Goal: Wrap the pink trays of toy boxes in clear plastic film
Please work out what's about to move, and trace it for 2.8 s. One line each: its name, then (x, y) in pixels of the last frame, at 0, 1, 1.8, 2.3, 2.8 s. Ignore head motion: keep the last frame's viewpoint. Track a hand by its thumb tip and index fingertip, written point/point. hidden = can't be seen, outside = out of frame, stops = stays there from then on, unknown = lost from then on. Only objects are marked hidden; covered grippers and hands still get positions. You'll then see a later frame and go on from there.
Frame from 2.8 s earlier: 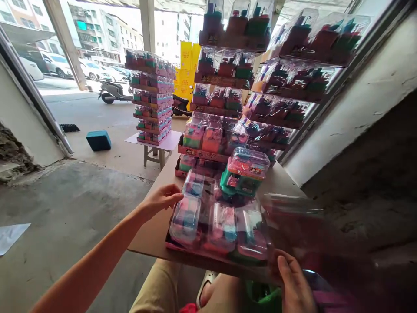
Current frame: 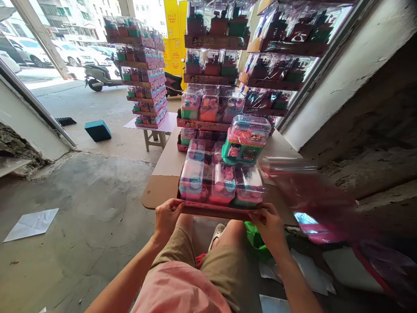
left hand: (184, 203)/(184, 205) (179, 200)/(181, 205) (184, 196)/(183, 201) (186, 199)/(182, 200) (196, 206)/(185, 196)
right hand: (248, 210)/(252, 217) (251, 211)/(254, 215) (253, 209)/(256, 211) (249, 209)/(256, 211) (218, 207)/(257, 202)

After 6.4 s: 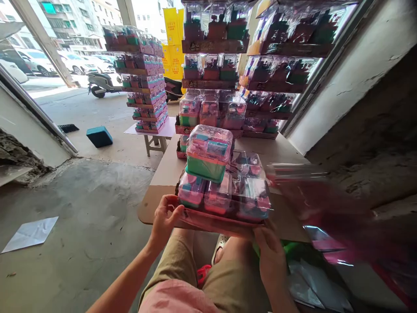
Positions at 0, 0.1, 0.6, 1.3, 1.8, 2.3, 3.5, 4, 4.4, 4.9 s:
clear plastic film wrap: (224, 198) (224, 200) (224, 203) (220, 202) stops
left hand: (182, 203)/(179, 200) (187, 208)/(183, 209) (183, 216)/(181, 223) (182, 229)/(176, 233) (178, 226)/(173, 232) (180, 226)/(174, 234) (179, 226)/(173, 237) (178, 222)/(176, 234) (178, 221)/(173, 230) (180, 221)/(176, 224)
right hand: (256, 230)/(254, 233) (256, 231)/(254, 235) (249, 247)/(251, 244) (180, 236)/(180, 235) (180, 238)/(181, 243) (178, 237)/(179, 240) (178, 233)/(180, 234) (192, 247)/(194, 253) unknown

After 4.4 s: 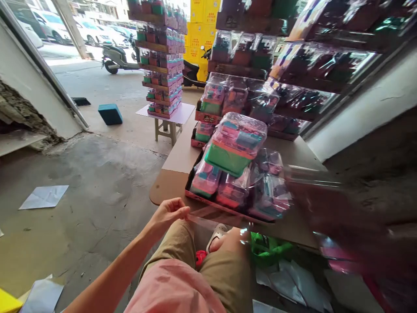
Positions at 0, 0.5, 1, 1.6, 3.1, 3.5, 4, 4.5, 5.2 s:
clear plastic film wrap: (237, 197) (237, 196) (237, 195) (236, 193) (238, 190) stops
left hand: (194, 206)/(187, 214) (195, 206)/(190, 208) (194, 201)/(189, 209) (194, 195)/(192, 201) (194, 193)/(192, 199) (195, 192)/(191, 199) (192, 191)/(187, 194) (190, 193)/(191, 191) (194, 192)/(192, 196)

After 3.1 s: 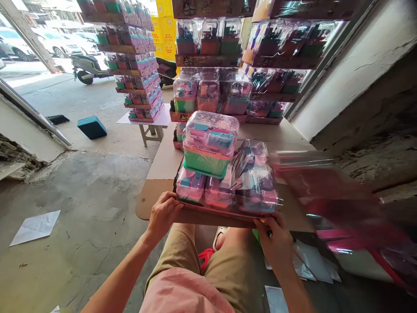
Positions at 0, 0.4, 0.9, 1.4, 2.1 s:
left hand: (180, 202)/(180, 208) (181, 201)/(178, 209) (178, 200)/(172, 205) (176, 203)/(178, 200) (180, 201)/(179, 206)
right hand: (257, 219)/(259, 226) (256, 218)/(258, 224) (258, 218)/(264, 222) (257, 222)/(265, 216) (258, 238)/(260, 221)

